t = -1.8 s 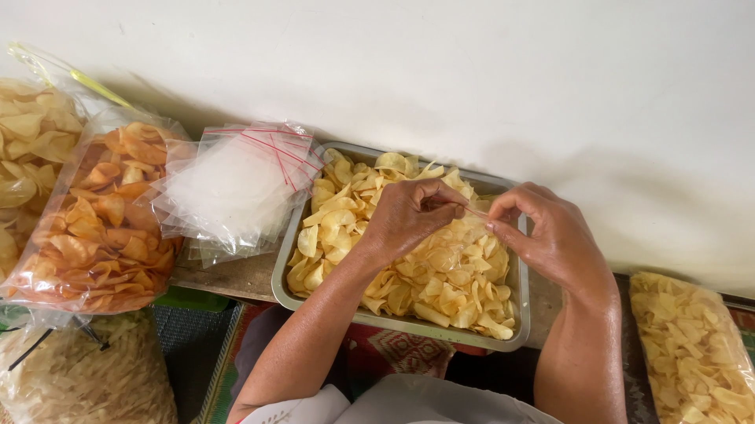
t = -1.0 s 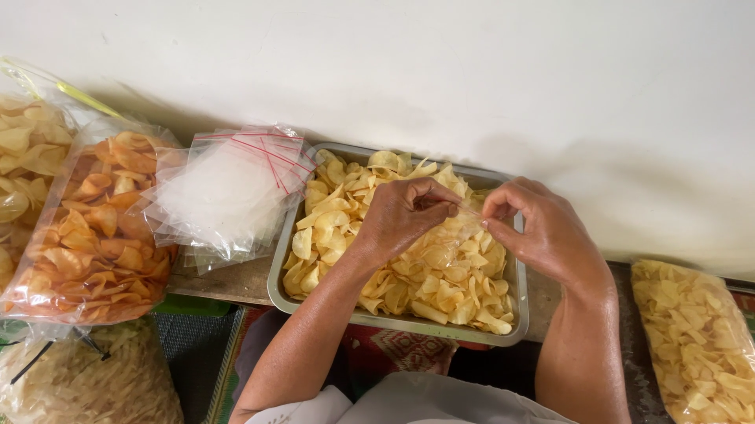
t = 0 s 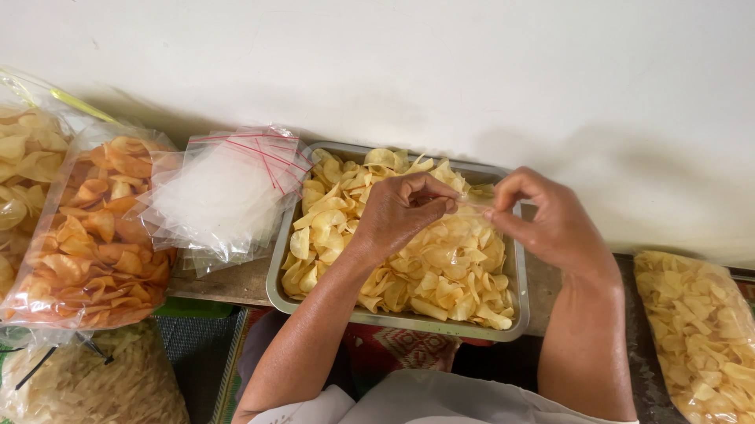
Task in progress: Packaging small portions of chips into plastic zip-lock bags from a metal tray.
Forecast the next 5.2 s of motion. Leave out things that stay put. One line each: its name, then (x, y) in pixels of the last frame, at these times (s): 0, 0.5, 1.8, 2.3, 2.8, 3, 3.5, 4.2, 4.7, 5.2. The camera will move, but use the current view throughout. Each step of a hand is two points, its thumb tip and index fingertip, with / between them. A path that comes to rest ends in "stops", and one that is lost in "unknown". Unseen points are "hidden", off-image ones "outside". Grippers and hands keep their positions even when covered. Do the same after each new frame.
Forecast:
small zip-lock bag of chips: (451, 238) (451, 232) (451, 228) (451, 225) (451, 226) (451, 227) (455, 224) (659, 219) (638, 323) (576, 335)
left hand: (447, 206)/(455, 195) (450, 204)/(451, 188) (445, 189)/(453, 182) (442, 188)/(451, 181) (440, 192)/(448, 181) (441, 190)/(448, 182) (440, 191)/(455, 180) (438, 191)/(445, 176) (353, 179)/(354, 172) (263, 195)/(280, 184)
right hand: (494, 221)/(495, 211) (474, 202)/(471, 186) (471, 197)/(475, 187) (470, 198)/(487, 194) (465, 203)/(481, 195) (455, 208)/(469, 187) (463, 207)/(474, 181) (728, 218)/(720, 214) (665, 323)/(668, 318) (597, 331)/(590, 330)

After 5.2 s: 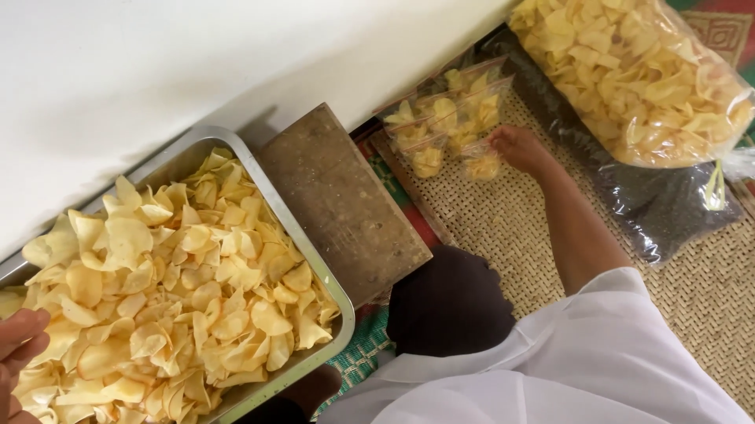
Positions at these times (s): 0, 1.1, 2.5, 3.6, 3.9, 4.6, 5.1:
small zip-lock bag of chips: (480, 159) (463, 155) hidden hidden hidden hidden hidden
clear zip-lock bag with red seal: hidden hidden outside (0, 351) (48, 320) (102, 339) (102, 324)
left hand: (3, 365)/(22, 327) outside outside outside outside (8, 344)/outside (21, 324)/outside
right hand: (493, 143)/(489, 144) (490, 128)/(489, 112) (164, 285)/(141, 282) outside (82, 240)/(48, 194) (11, 243)/(40, 218) (80, 250)/(62, 217)

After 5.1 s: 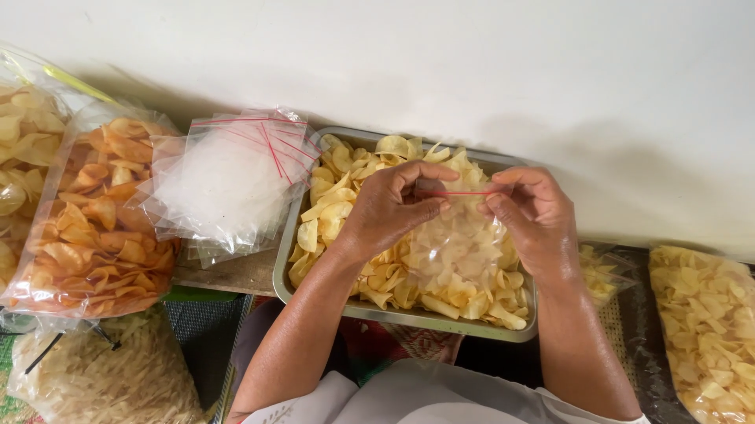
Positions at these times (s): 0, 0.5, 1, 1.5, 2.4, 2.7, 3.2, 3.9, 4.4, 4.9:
clear zip-lock bag with red seal: (458, 238) (439, 228) (435, 238) (449, 217) (448, 208) (449, 211) (451, 203) (455, 261) (455, 279) (462, 280)
left hand: (447, 207)/(453, 171) (450, 208)/(453, 190) (461, 212)/(434, 217) (465, 202)/(461, 190) (461, 203)/(448, 203) (459, 210)/(448, 208) (436, 201)/(432, 172) (452, 209)/(455, 196) (452, 213)/(449, 219) (461, 239)/(466, 227)
right hand: (488, 197)/(499, 177) (476, 201)/(480, 184) (474, 198)/(475, 183) (493, 182)/(491, 188) (454, 210)/(460, 177) (467, 204)/(471, 174) (464, 212)/(463, 194) (475, 214)/(471, 219) (481, 244)/(473, 247) (503, 237)/(476, 237)

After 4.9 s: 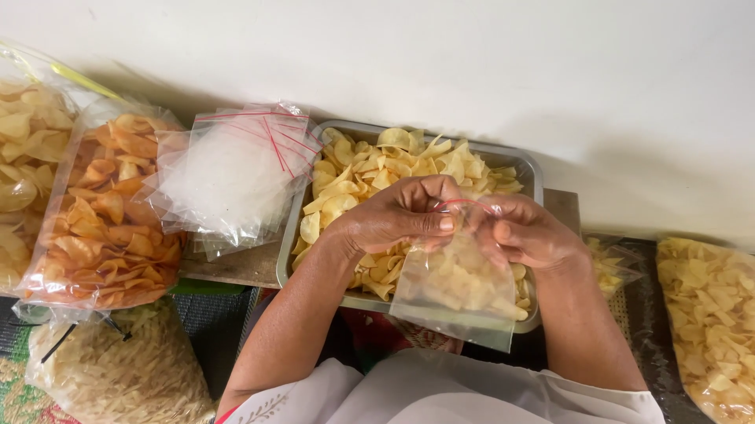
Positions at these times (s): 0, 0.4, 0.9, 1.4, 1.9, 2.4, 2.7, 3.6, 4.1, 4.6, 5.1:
clear zip-lock bag with red seal: (458, 271) (473, 259) (472, 251) (466, 237) (442, 203) (390, 126) (408, 134) (445, 178) (433, 150) (411, 133) (436, 164)
left hand: (456, 229)/(462, 218) (454, 244)/(465, 234) (447, 258)/(464, 231) (451, 229)/(454, 224) (418, 178)/(425, 176) (367, 125)/(372, 122) (373, 139)/(382, 133) (428, 184)/(425, 184) (411, 149)/(418, 147) (393, 137)/(401, 129) (415, 162)/(421, 160)
right hand: (499, 228)/(473, 229) (499, 218)/(488, 235) (496, 232)/(486, 242) (501, 215)/(489, 218) (470, 186)/(475, 159) (403, 225)/(383, 200) (421, 211)/(407, 200) (469, 171)/(464, 166) (504, 155)/(486, 136) (444, 227)/(430, 209) (491, 202)/(477, 181)

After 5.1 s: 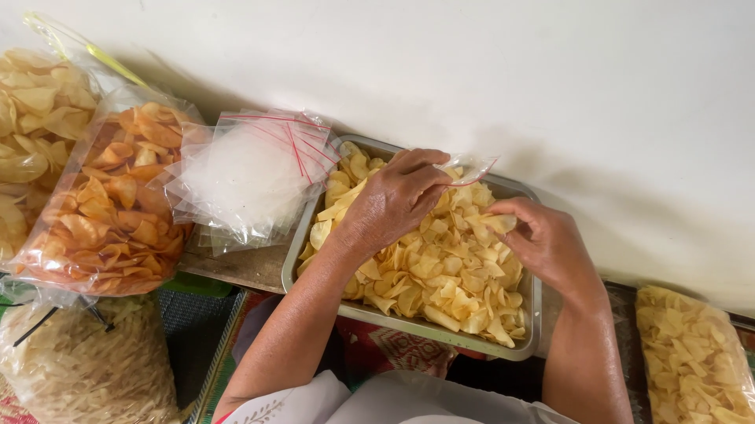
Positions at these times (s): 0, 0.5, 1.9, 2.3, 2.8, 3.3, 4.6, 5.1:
clear zip-lock bag with red seal: (460, 188) (465, 199) (476, 178) (469, 186) (463, 190) (477, 219) (452, 183) (466, 198)
small yellow chip: hidden hidden hidden hidden (485, 229) (488, 201) hidden hidden
left hand: (440, 185)/(446, 183) (448, 196)/(447, 196) (445, 182)/(454, 174) (439, 175)/(454, 166) (434, 173)/(453, 167) (455, 203)/(470, 199) (420, 164)/(437, 155) (440, 187)/(451, 177)
right hand: (502, 231)/(491, 209) (516, 221)/(506, 205) (511, 215)/(505, 202) (483, 233)/(485, 219) (489, 236)/(485, 228) (508, 197)/(505, 190) (475, 241)/(465, 209) (526, 216)/(535, 189)

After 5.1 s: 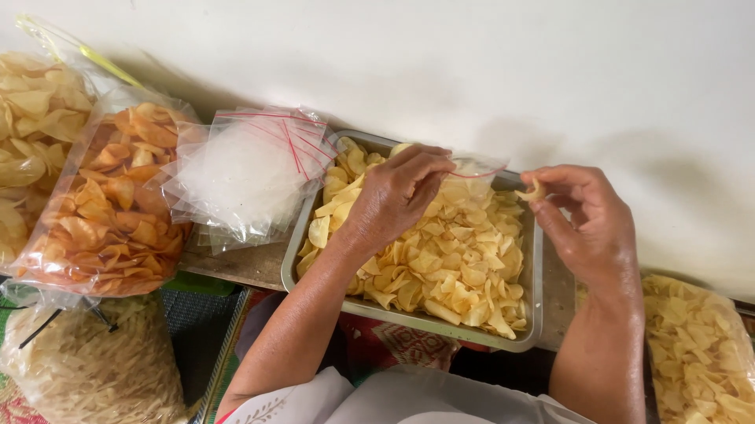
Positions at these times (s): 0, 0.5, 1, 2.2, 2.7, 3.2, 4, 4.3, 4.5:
clear zip-lock bag with red seal: (468, 188) (479, 213) (472, 214) (455, 180) (464, 188) (497, 231) (486, 238) (484, 207) (466, 183)
curled yellow chip: (530, 192) (492, 191) (483, 196) hidden hidden hidden hidden hidden hidden
small yellow chip: hidden hidden hidden hidden (488, 212) (508, 204) hidden hidden hidden
left hand: (441, 178)/(452, 167) (460, 201)/(469, 188) (463, 203)/(474, 187) (433, 157)/(445, 142) (439, 166)/(451, 153) (473, 204)/(487, 199) (480, 209)/(491, 207) (463, 189)/(478, 182) (445, 163)/(458, 152)
right hand: (530, 206)/(538, 178) (508, 201)/(500, 180) (490, 202)/(489, 177) (460, 232)/(453, 214) (504, 218)/(493, 198) (522, 202)/(520, 190) (505, 225)/(505, 217) (532, 201)/(523, 188) (542, 229)/(533, 217)

